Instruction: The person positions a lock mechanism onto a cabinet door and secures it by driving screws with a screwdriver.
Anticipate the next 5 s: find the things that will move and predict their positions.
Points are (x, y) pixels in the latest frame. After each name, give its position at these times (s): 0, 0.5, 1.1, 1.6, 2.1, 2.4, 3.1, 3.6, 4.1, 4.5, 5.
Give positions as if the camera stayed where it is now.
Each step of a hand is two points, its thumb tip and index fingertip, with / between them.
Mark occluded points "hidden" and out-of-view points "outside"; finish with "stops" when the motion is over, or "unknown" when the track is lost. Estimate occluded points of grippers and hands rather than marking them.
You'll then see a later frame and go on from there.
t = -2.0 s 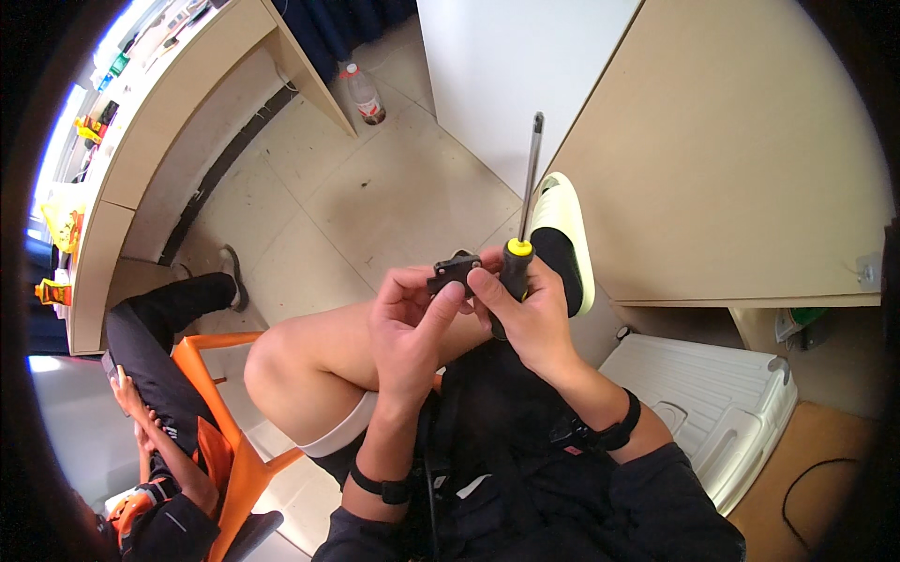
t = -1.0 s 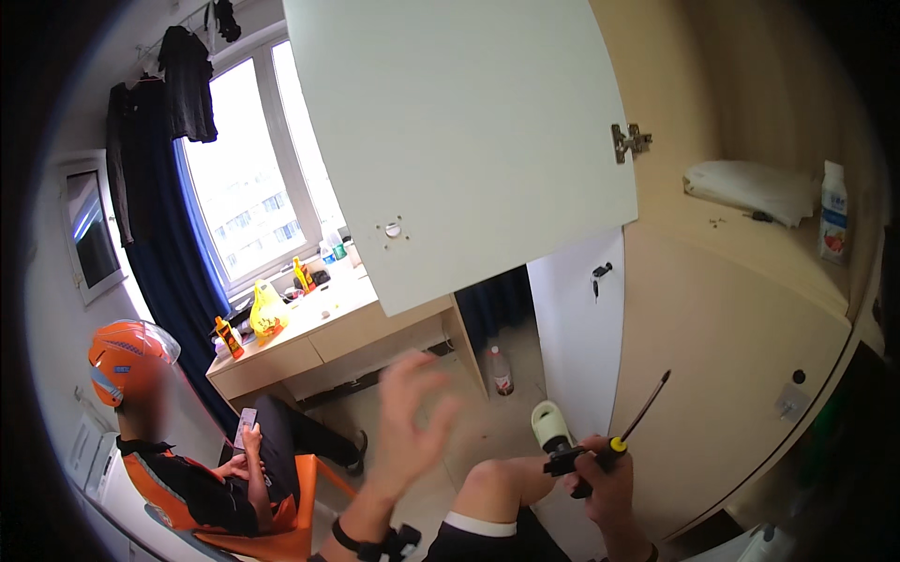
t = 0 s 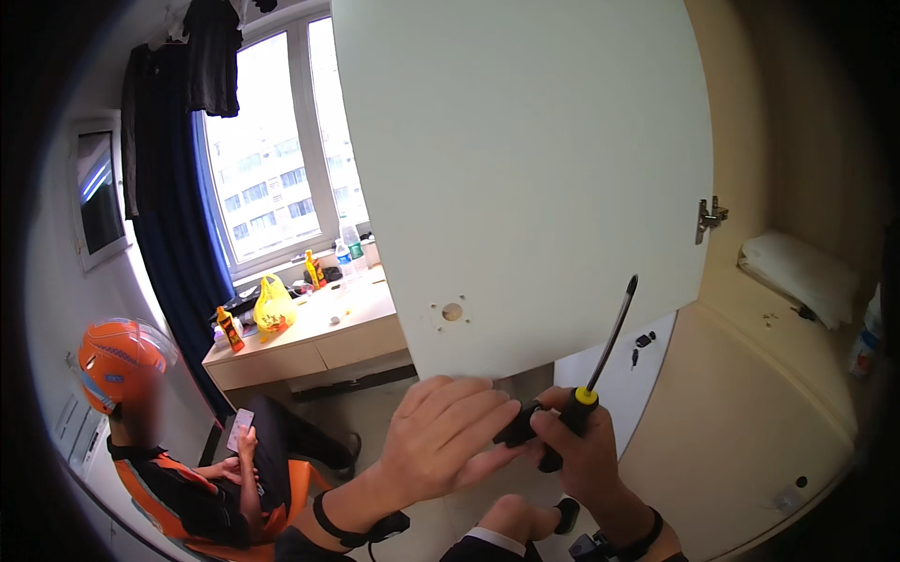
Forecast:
black and yellow screwdriver: (585, 398) (523, 314) (515, 306) (502, 296) (507, 297) (506, 298) (506, 290) (506, 288) (631, 285) (623, 358) (586, 364)
black square lock: (517, 426) (461, 334) (458, 325) (453, 322) (454, 325) (454, 324) (451, 319) (447, 317) (455, 313) (455, 316) (446, 314)
white cabinet door with lock hole: (534, 183) (532, 183) (533, 180) (529, 183) (528, 182) (525, 180) (527, 179) (531, 184) (539, 200) (537, 216) (534, 216)
left hand: (511, 449)/(512, 409) (457, 359)/(448, 318) (451, 350)/(445, 310) (451, 348)/(442, 309) (448, 349)/(443, 311) (449, 348)/(442, 308) (449, 345)/(442, 303) (456, 330)/(456, 303) (466, 312)/(465, 294) (461, 312)/(460, 297) (459, 314)/(459, 296)
right hand: (533, 417)/(531, 408) (475, 331)/(482, 330) (475, 323)/(484, 328) (473, 319)/(491, 337) (473, 323)/(492, 334) (474, 320)/(492, 335) (472, 315)/(486, 328) (469, 310)/(487, 324) (603, 358)/(628, 299) (649, 402)/(648, 362) (631, 406)/(611, 368)

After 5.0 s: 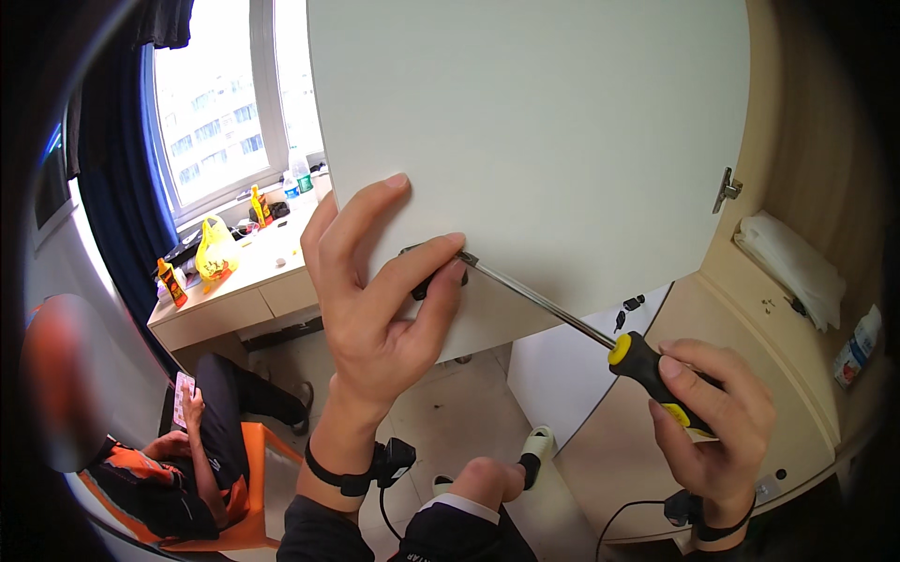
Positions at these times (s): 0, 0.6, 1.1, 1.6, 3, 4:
black and yellow screwdriver: (622, 350) (639, 334) (606, 363) (630, 370) (757, 443) (773, 445)
black square lock: (430, 270) (430, 269) (445, 263) (453, 266) (512, 344) (515, 348)
white cabinet door with lock hole: (534, 148) (539, 146) (543, 121) (535, 134) (581, 162) (581, 191)
small metal screw: (461, 254) (453, 255) (445, 252) (449, 256) (574, 314) (571, 316)
left hand: (447, 269)/(452, 245) (446, 263)/(453, 245) (472, 275)/(374, 182) (470, 279)/(431, 236) (522, 354)/(487, 329) (527, 357)/(486, 328)
right hand: (665, 403)/(665, 364) (737, 387)/(729, 373) (710, 477)/(701, 448) (685, 465)/(765, 410) (764, 507)/(830, 470) unknown

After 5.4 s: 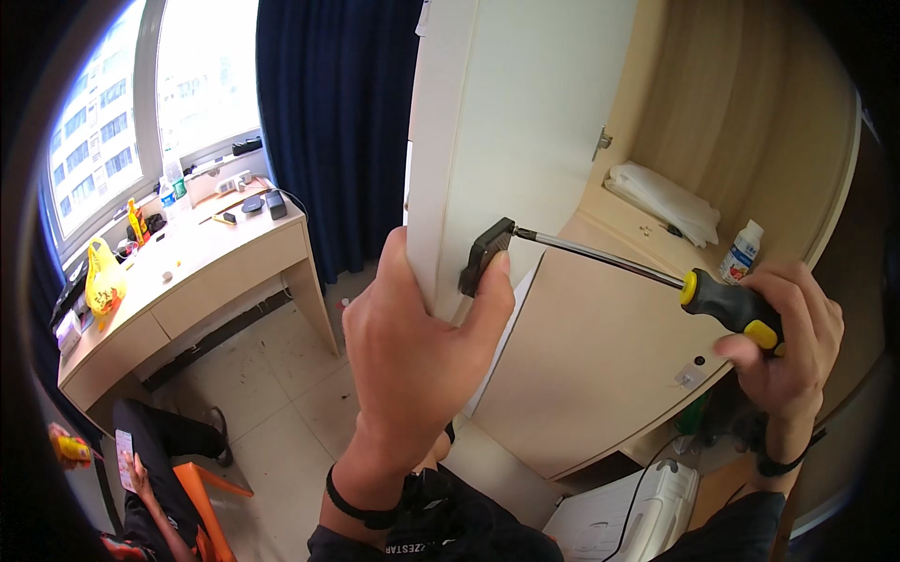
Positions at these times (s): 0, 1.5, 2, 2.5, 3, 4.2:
black and yellow screwdriver: (690, 288) (687, 301) (671, 303) (690, 298) (690, 303) (615, 328)
black square lock: (487, 253) (482, 254) (493, 255) (492, 255) (495, 257) (348, 212)
white cabinet door with lock hole: (526, 126) (515, 126) (528, 127) (525, 127) (523, 125) (424, 146)
small metal screw: (513, 230) (510, 229) (519, 231) (517, 231) (520, 235) (401, 197)
left hand: (501, 260)/(457, 254) (501, 262)/(457, 248) (507, 261)/(466, 248) (509, 262)/(464, 247) (518, 265)/(475, 260) (412, 224)/(346, 189)
right hand: (711, 334)/(755, 282) (733, 318)/(755, 309) (687, 339)/(710, 330) (713, 337)/(754, 309) (712, 335)/(743, 302) (628, 346)/(634, 335)

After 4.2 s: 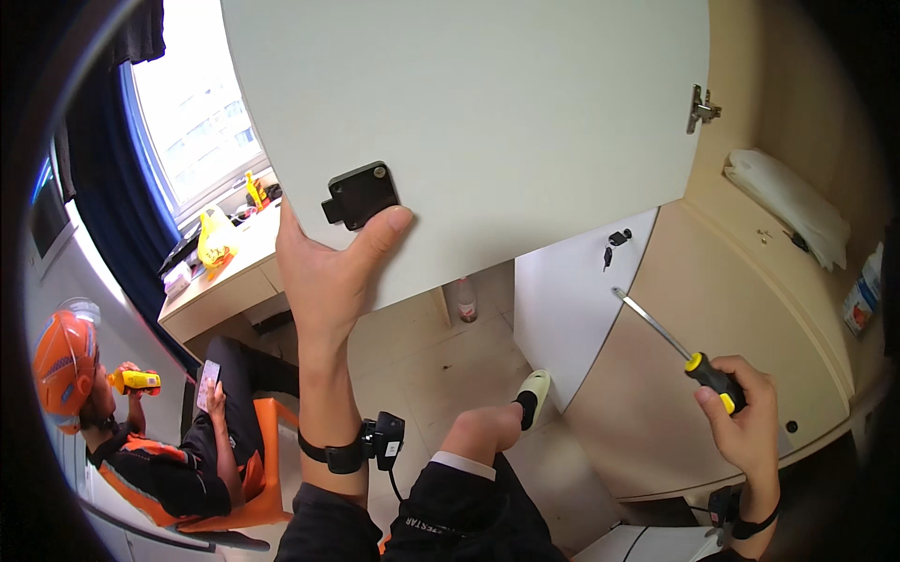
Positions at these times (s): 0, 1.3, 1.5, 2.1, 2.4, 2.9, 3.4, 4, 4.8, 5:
black and yellow screwdriver: (695, 362) (764, 198) (795, 201) (639, 417) (562, 450) (564, 451) (590, 448) (580, 428) (610, 340) (607, 335)
black square lock: (361, 195) (302, 216) (396, 205) stops
white cabinet door with lock hole: (478, 119) (513, 117) (500, 127) stops
small metal screw: hidden (756, 233) (762, 226) (638, 327) (530, 389) hidden hidden hidden (424, 214) (419, 208)
left hand: (404, 208)/(349, 175) (341, 216)/(285, 206) (349, 251)/(295, 222) (561, 447)/(572, 432) (516, 392)/(530, 382) (535, 403)/(548, 399) (526, 387)/(539, 380) (478, 337)/(513, 350) (407, 228)/(435, 209) (413, 222)/(439, 190)
right hand: (703, 391)/(717, 377) (760, 241)/(775, 235) (773, 239)/(788, 238) (583, 435)/(601, 432) (543, 455)/(553, 455) (545, 459)/(552, 459) (560, 460)/(568, 461) (580, 459)/(601, 421) (635, 437)/(699, 398) (634, 439)/(696, 415)

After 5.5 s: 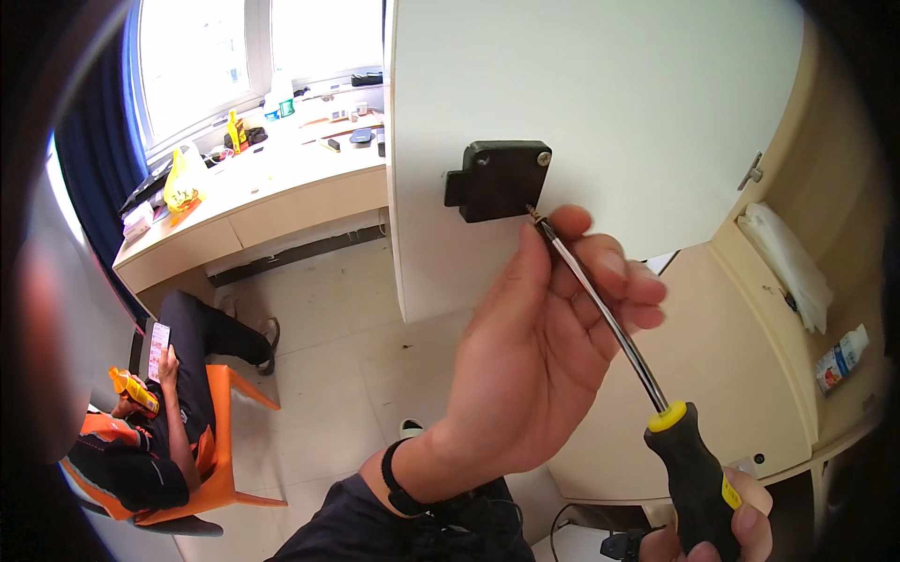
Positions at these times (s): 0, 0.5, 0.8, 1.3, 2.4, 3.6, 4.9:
black and yellow screwdriver: (668, 416) (676, 423) (693, 455) (728, 468) (735, 475) (748, 481) (741, 482)
white cabinet door with lock hole: (591, 133) (591, 133) (606, 131) (594, 144) (589, 136) (623, 141) (612, 138)
small metal screw: (533, 212) (542, 215) (556, 227) (589, 265) (620, 318) (618, 313) (607, 305)
left hand: (524, 237)/(594, 207) (477, 250)/(397, 168) (492, 264)/(465, 207) (515, 318)/(481, 255) (537, 374)/(496, 288) (557, 370)/(516, 312) (554, 364)/(516, 307)
right hand: (685, 534)/(723, 539) outside/(754, 527) outside unknown

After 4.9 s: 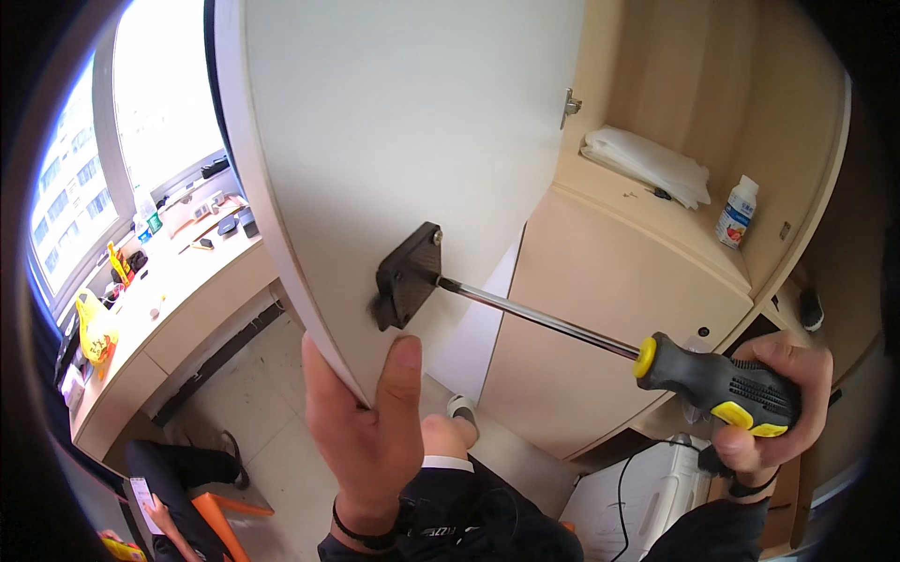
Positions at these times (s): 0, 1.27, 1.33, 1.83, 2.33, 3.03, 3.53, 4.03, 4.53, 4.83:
black and yellow screwdriver: (647, 357) (651, 351) (648, 352) (693, 176) (625, 175) (657, 160) (631, 379) (564, 394) (516, 426) (523, 416)
black square lock: (408, 275) (408, 275) (408, 275) (408, 275) (345, 230) (311, 228) stops
white cabinet door with lock hole: (408, 148) (408, 155) (407, 152) (379, 128) (397, 122) (390, 141) (380, 163) stops
small metal screw: (436, 280) (447, 281) (444, 282) (359, 250) stops
small metal screw: hidden hidden hidden hidden hidden hidden hidden hidden (451, 385) (470, 375)
left hand: (406, 340)/(364, 313) (419, 351)/(377, 303) (413, 351)/(371, 303) (329, 296)/(303, 258) (332, 293)/(306, 252) (306, 320)/(245, 283) (545, 425)/(541, 407) (489, 413)/(492, 406) (444, 393)/(442, 382) (459, 383)/(462, 371)
right hand: (685, 451)/(756, 361) (704, 391)/(708, 371) (700, 390)/(702, 376) (685, 210)/(694, 214) (622, 194)/(633, 190) (653, 171)/(663, 158) (573, 405)/(594, 390) (527, 427)/(541, 413) (514, 445)/(520, 424) (517, 438)/(524, 421)

